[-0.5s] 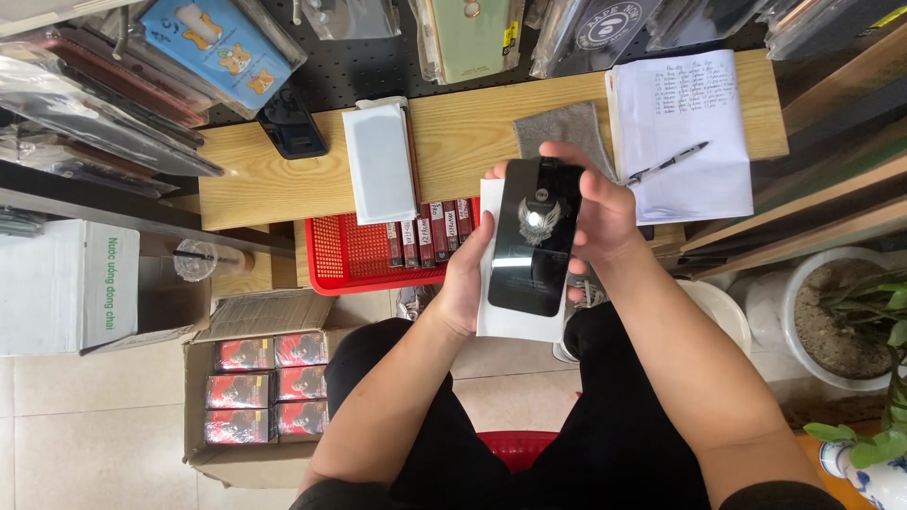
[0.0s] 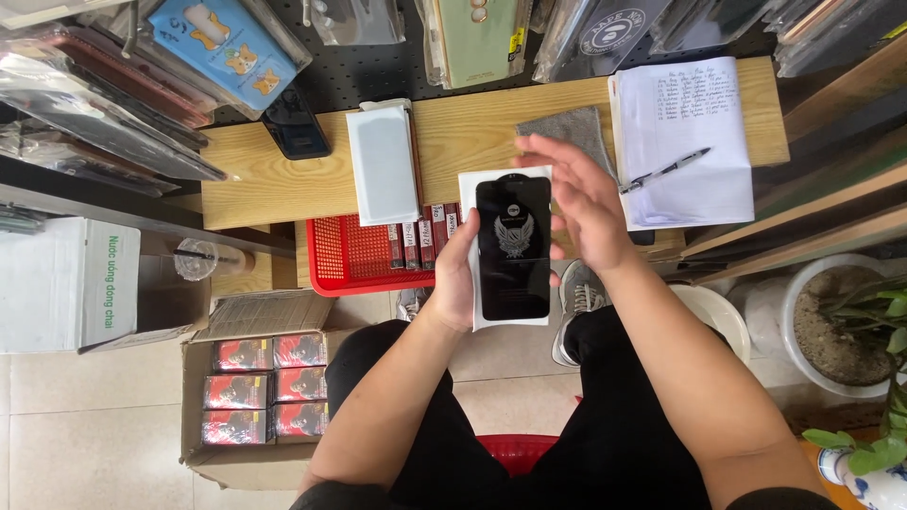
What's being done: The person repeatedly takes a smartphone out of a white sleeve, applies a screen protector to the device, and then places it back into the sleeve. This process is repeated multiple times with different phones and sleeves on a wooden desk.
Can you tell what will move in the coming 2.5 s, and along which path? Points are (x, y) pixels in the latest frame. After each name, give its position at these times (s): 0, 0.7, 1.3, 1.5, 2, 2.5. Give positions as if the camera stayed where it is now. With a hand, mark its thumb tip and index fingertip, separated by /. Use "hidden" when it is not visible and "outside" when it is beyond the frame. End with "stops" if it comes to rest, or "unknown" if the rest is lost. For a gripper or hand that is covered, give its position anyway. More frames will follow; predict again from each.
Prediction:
black screen protector with wing logo: (513, 246) (493, 239) (438, 215) (447, 221) (491, 240) (441, 215)
white sleeve: (507, 248) (483, 239) (428, 215) (439, 219) (482, 239) (430, 215)
left hand: (476, 199)/(544, 206) (454, 199)/(508, 190) (391, 179)/(458, 170) (405, 181)/(468, 170) (458, 194)/(515, 187) (392, 174)/(469, 166)
right hand: (559, 185)/(533, 139) (519, 258)/(486, 193) (462, 350)/(420, 300) (479, 330)/(438, 270) (502, 272)/(472, 212) (455, 346)/(417, 298)

